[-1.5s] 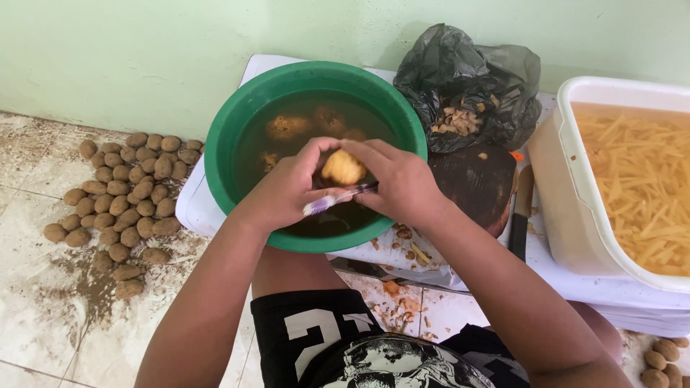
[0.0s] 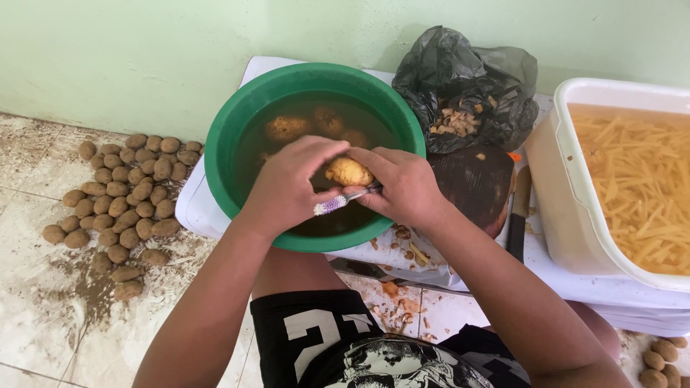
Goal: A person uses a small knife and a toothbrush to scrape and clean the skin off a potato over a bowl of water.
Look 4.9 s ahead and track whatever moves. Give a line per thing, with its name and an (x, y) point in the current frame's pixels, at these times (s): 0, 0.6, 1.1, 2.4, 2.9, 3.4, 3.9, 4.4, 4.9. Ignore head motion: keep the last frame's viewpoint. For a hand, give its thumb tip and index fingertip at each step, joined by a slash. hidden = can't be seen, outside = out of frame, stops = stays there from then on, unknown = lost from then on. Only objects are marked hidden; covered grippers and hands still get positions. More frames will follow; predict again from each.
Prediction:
yellow potato: (347, 171) (332, 159) (308, 158) (313, 173) stops
toothbrush with purple and white bristles: (358, 194) (374, 153) (354, 149) (356, 175) (357, 172) (357, 171) (350, 172) (362, 179) (369, 179)
left hand: (338, 186)/(347, 147) (333, 168)/(330, 137) (333, 174)/(304, 142) (328, 190)/(318, 153) (340, 191)/(313, 153) (340, 195)/(324, 152) (338, 193)/(321, 154) (339, 192)/(321, 148) (342, 192)/(329, 147)
right hand: (346, 190)/(348, 153) (372, 166)/(389, 139) (370, 166)/(361, 147) (371, 187)/(355, 167) (371, 186)/(357, 164) (373, 186)/(359, 165) (377, 192)/(358, 160) (383, 199)/(362, 171) (386, 199)/(369, 173)

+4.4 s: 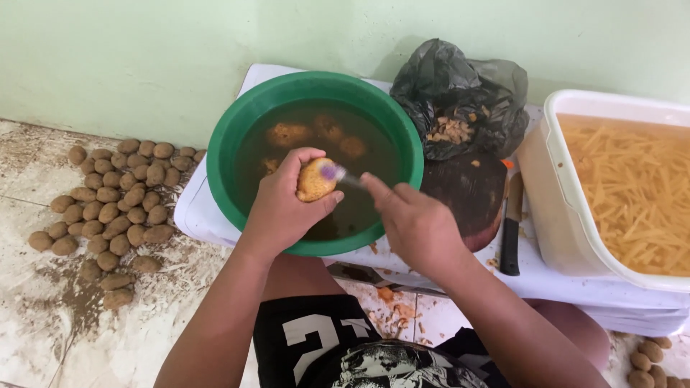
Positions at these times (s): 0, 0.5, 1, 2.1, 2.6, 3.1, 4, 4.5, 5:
toothbrush with purple and white bristles: (363, 185) (369, 185) (368, 189) (372, 201) (374, 193) (369, 190) (364, 205) (370, 197) (366, 215)
left hand: (342, 198)/(323, 155) (344, 198)/(332, 155) (344, 202)/(332, 156) (345, 210)/(336, 165) (340, 208)/(332, 165) (336, 206)/(331, 154) (341, 206)/(323, 162) (337, 211)/(331, 162) (338, 212)/(333, 169)
right hand: (384, 205)/(363, 178) (386, 205)/(370, 179) (387, 208)/(370, 185) (394, 216)/(372, 194) (393, 214)/(375, 185) (395, 218)/(387, 193) (392, 233)/(375, 208) (400, 225)/(385, 197) (399, 235)/(378, 209)

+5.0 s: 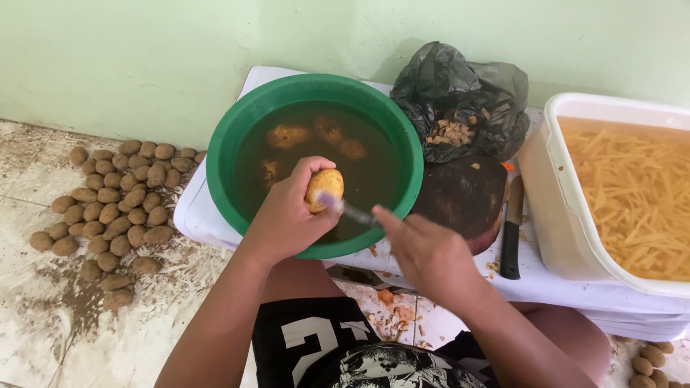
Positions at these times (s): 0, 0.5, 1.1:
toothbrush with purple and white bristles: (365, 218) (366, 209) (368, 203)

